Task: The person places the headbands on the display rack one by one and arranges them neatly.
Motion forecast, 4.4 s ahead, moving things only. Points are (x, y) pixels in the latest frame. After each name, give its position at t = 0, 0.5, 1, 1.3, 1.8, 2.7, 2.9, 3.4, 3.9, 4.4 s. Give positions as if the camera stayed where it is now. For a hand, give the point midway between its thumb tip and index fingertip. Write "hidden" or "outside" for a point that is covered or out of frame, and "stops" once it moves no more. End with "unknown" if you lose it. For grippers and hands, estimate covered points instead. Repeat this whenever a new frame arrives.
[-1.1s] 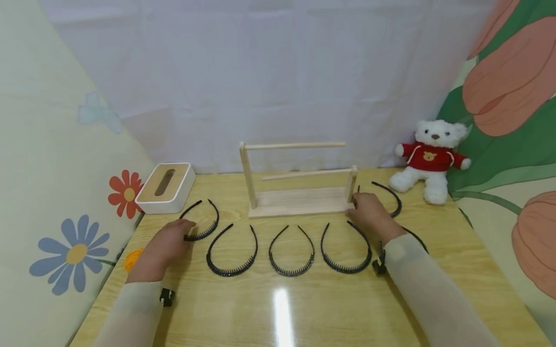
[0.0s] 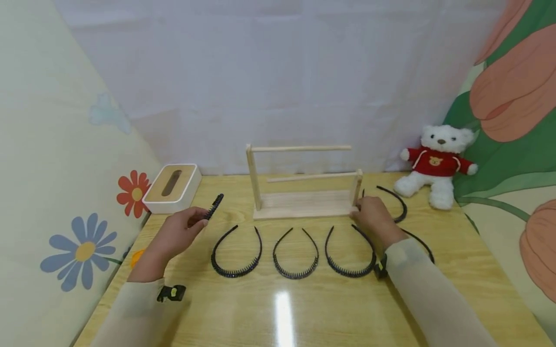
black toothed headband: (214, 206) (212, 209) (218, 191) (216, 162) (243, 124) (270, 157) (273, 160) (285, 164) (316, 165) (332, 163)
left hand: (193, 217) (193, 195) (196, 180) (187, 151) (214, 115) (247, 146) (251, 150) (265, 156) (296, 156) (312, 155)

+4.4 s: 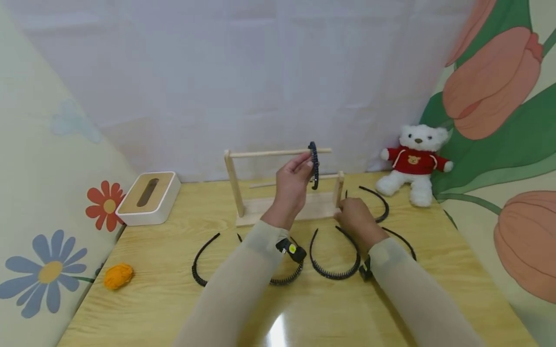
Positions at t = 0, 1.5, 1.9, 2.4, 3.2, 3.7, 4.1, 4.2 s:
black toothed headband: (208, 260) (208, 260) (208, 260) (213, 269) (200, 249) (179, 244) (166, 195) (166, 176)
left hand: (293, 157) (288, 168) (238, 228) (198, 272) (190, 259) (169, 221) (152, 183) (148, 168)

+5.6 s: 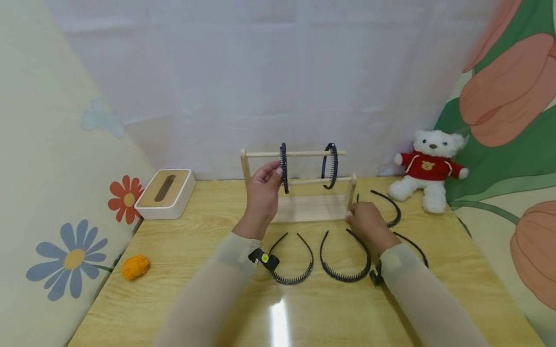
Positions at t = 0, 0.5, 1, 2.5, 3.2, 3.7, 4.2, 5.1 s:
black toothed headband: (284, 167) (311, 167) (319, 168) stops
blue rhinestone headband: (291, 261) (291, 261) (291, 261) (291, 261) (290, 262) (239, 228) (213, 188) (247, 142)
left hand: (265, 165) (293, 162) (301, 159) (289, 233) (262, 280) (225, 221) (193, 176) (221, 137)

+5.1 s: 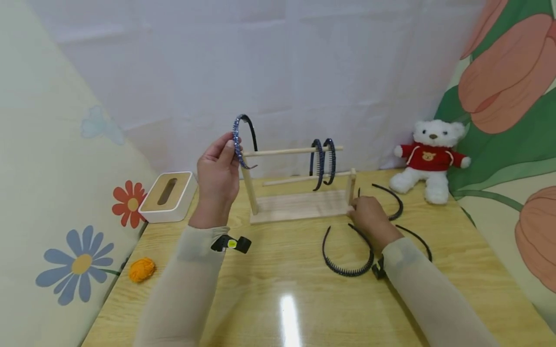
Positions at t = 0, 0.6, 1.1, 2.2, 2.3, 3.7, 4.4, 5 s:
blue rhinestone headband: (244, 142) (262, 167) (288, 167) (303, 165) stops
left hand: (217, 137) (240, 161) (268, 164) (283, 162) (283, 162) (286, 164) (286, 197) (316, 271)

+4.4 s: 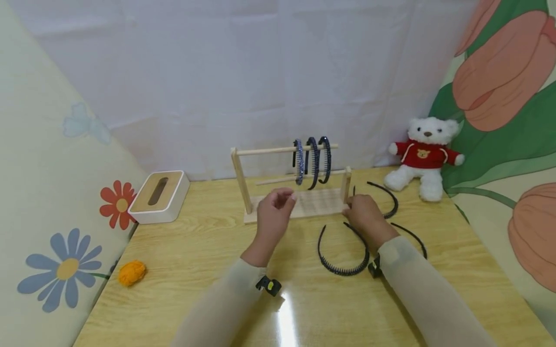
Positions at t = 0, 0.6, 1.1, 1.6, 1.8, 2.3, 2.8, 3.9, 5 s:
black toothed headband: (343, 252) (343, 252) (301, 253) (260, 233) (235, 237) (197, 183) (213, 131) (274, 164) (288, 163)
left hand: (281, 196) (311, 271) (280, 277) (236, 238) (216, 226) (173, 184) (187, 140) (254, 169) (271, 168)

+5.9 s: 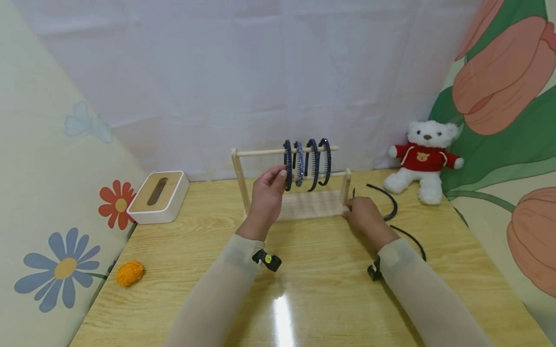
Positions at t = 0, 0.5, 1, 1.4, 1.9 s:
left hand: (270, 169) (247, 186) (227, 213) (233, 216) (233, 215)

